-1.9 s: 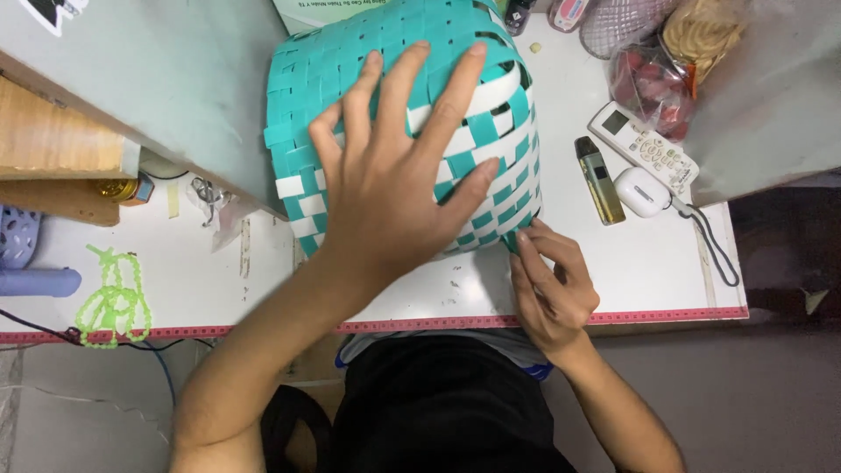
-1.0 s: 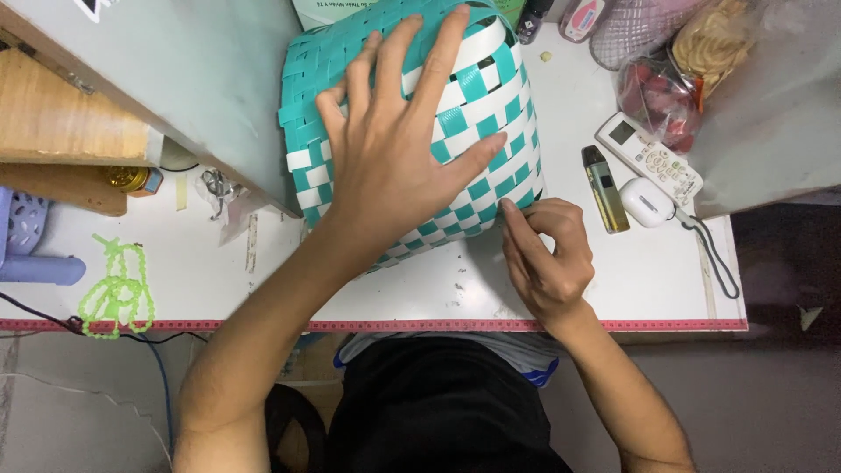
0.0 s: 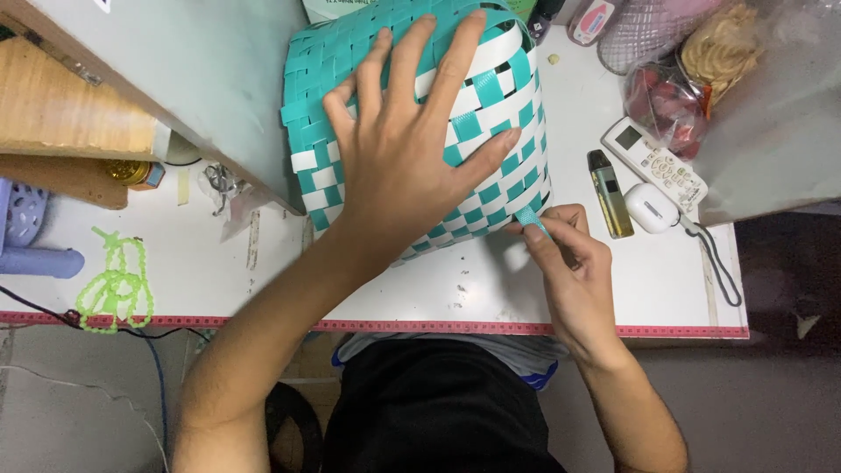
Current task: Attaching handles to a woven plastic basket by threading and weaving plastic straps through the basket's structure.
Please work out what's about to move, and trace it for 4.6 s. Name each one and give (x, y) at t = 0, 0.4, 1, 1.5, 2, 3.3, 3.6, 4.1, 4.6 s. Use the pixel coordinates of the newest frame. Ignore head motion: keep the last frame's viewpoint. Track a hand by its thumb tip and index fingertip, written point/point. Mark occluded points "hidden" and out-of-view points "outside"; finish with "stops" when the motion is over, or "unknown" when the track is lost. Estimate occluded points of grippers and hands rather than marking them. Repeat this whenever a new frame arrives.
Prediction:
teal and white woven basket: (417, 129) (414, 126) (415, 122) (411, 114) (413, 114) (433, 115) stops
left hand: (515, 123)/(479, 28) (499, 106)/(482, 42) (493, 86)/(488, 42) (510, 96)/(487, 82) (488, 50)/(474, 83) (546, 108)/(550, 92) (535, 110)/(548, 67) (536, 111)/(548, 78) (533, 128)/(555, 85)
right hand: (529, 227)/(511, 220) (514, 219)/(501, 227) (524, 210)/(517, 234) (533, 204)/(529, 206) (522, 150)/(545, 43) (568, 222)/(548, 244) (535, 216)/(522, 239) (541, 196)/(522, 231) (555, 188)/(558, 220)

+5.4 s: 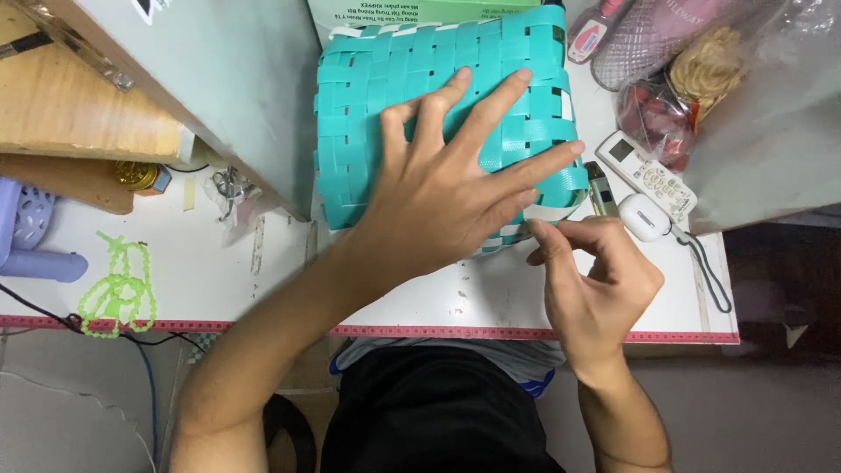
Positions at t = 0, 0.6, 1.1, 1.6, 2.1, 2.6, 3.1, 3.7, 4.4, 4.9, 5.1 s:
teal and white woven basket: (447, 129) (450, 125) (440, 103) (423, 86) (418, 88) (403, 115) (396, 135) (399, 133) stops
left hand: (545, 179)/(576, 143) (538, 187)/(554, 127) (533, 169)/(570, 91) (519, 90)/(555, 9) (511, 79)/(551, 5) (482, 46)/(471, 17) (502, 264)/(475, 160) (474, 232)/(467, 159) (447, 240)/(449, 195) (421, 241)/(454, 223) (423, 241)/(464, 225)
right hand: (537, 217)/(548, 240) (555, 202)/(577, 122) (543, 178)/(578, 85) (492, 179)/(550, 89) (477, 183)/(541, 87) (506, 224)/(539, 156) (477, 256)/(516, 187) (478, 255)/(513, 191) (510, 228)/(498, 198) (513, 203)/(491, 194) (506, 214)/(491, 195)

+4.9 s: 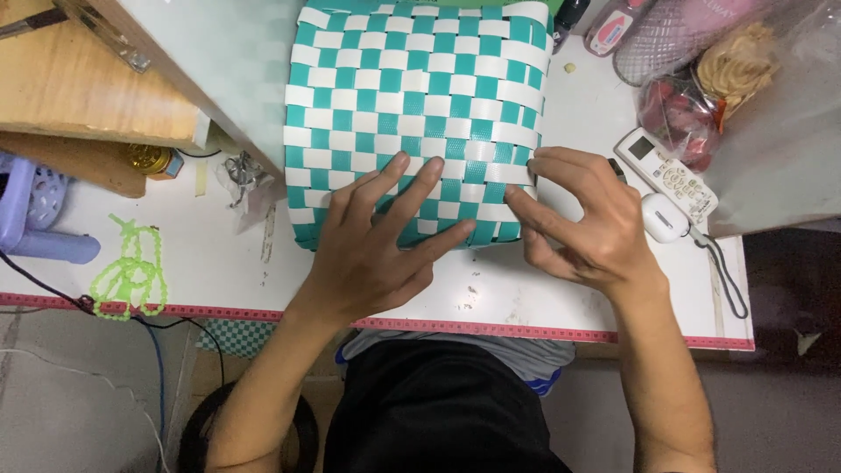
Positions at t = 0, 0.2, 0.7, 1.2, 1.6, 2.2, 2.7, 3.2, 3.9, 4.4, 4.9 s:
teal and white woven basket: (417, 125) (417, 120) (421, 112) (422, 111) (421, 109) (438, 99) (459, 93) (501, 85) (525, 82) (553, 81) (567, 89)
left hand: (435, 237)/(470, 221) (436, 238)/(481, 223) (470, 242)/(506, 224) (444, 245)/(462, 245) (442, 231)/(462, 236) (391, 187)/(327, 144) (570, 89)/(559, 39) (641, 119)/(717, 60) (455, 214)/(438, 184) (462, 201)/(449, 173) (461, 163)/(468, 171)
right hand: (531, 202)/(510, 192) (525, 213)/(510, 193) (541, 190)/(543, 120) (495, 220)/(543, 132) (504, 219)/(546, 138) (550, 197)/(562, 125) (575, 194)/(544, 184) (539, 180)/(619, 76) (513, 153)/(561, 7) (519, 119)/(608, 129) (596, 114)/(619, 127)

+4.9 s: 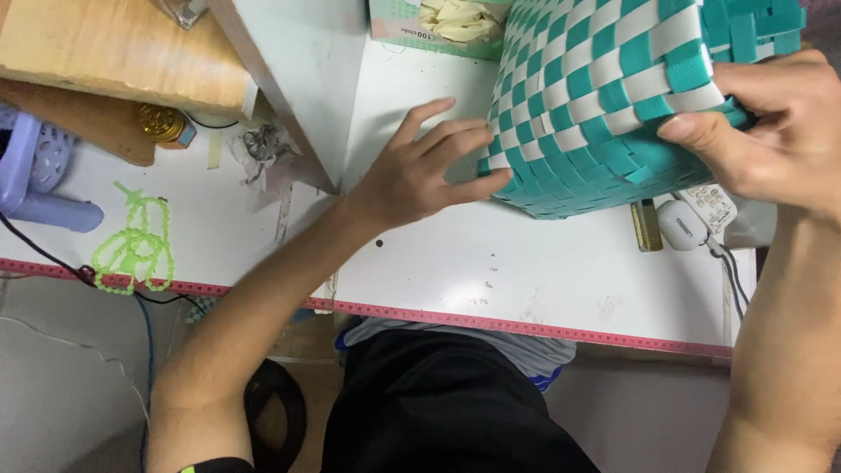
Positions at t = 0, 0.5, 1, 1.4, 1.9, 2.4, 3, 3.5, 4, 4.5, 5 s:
teal and white woven basket: (624, 92) (627, 90) (629, 87) (635, 84) (608, 84) (612, 89) (591, 89) (608, 93) (613, 92) (601, 93) (568, 85)
left hand: (496, 159)/(508, 169) (484, 165)/(507, 169) (505, 186)/(516, 187) (505, 185)/(503, 177) (500, 213)/(502, 166) (530, 212)/(524, 179) (501, 197)/(490, 164) (496, 197)/(498, 151) (533, 191)/(514, 153) (524, 190)/(497, 160) (484, 179)/(461, 157)
right hand: (656, 121)/(674, 136) (668, 127)/(696, 141) (668, 121)/(704, 108) (637, 32)/(654, 83) (730, 38)/(733, 73) (741, 66)/(736, 82) (617, 41)/(648, 41) (633, 112)/(717, 122) (664, 90)/(724, 109) (640, 71)/(720, 119) (555, 95)/(632, 86)

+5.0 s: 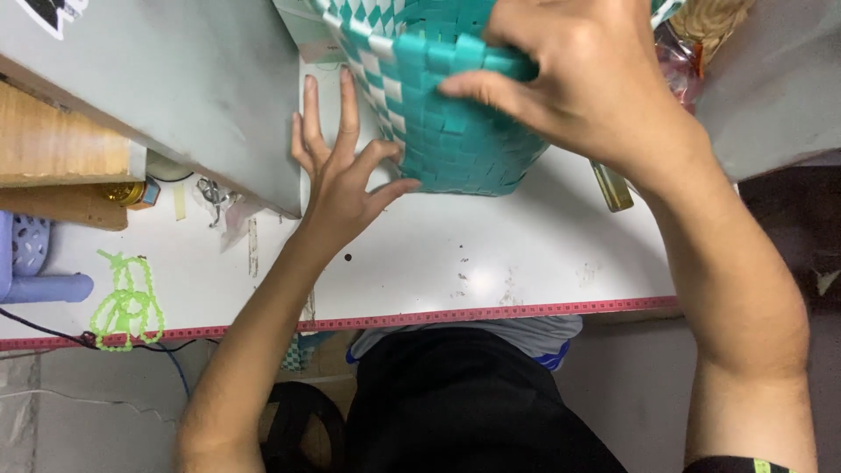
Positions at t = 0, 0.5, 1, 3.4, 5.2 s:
teal and white woven basket: (467, 72) (424, 74) (455, 82) (401, 73) (454, 76)
left hand: (423, 178)/(396, 162) (386, 175)/(362, 161) (469, 219)/(440, 185) (408, 203)/(417, 178) (422, 186)/(443, 191)
right hand: (441, 89)/(512, 63) (468, 101)/(550, 73) (479, 47)/(544, 20) (396, 27)/(444, 33) unknown

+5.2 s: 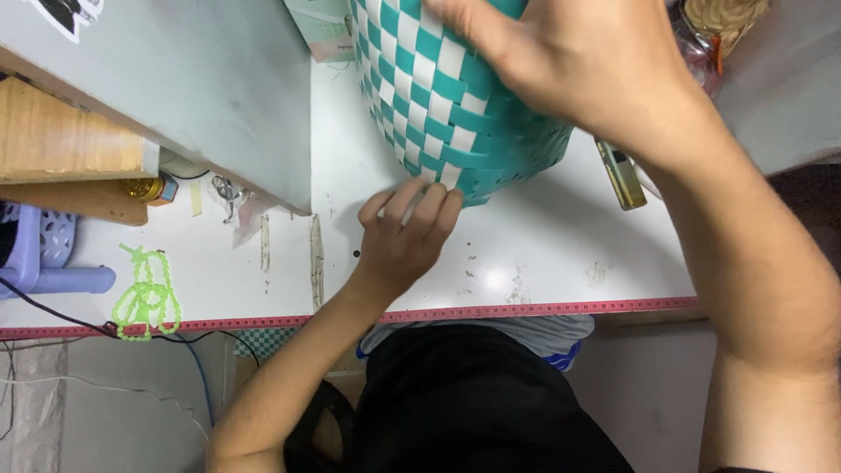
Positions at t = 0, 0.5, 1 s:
teal and white woven basket: (467, 79) (456, 73) (434, 70)
left hand: (433, 188)/(454, 193) (446, 174)/(422, 162) (418, 158)/(405, 160)

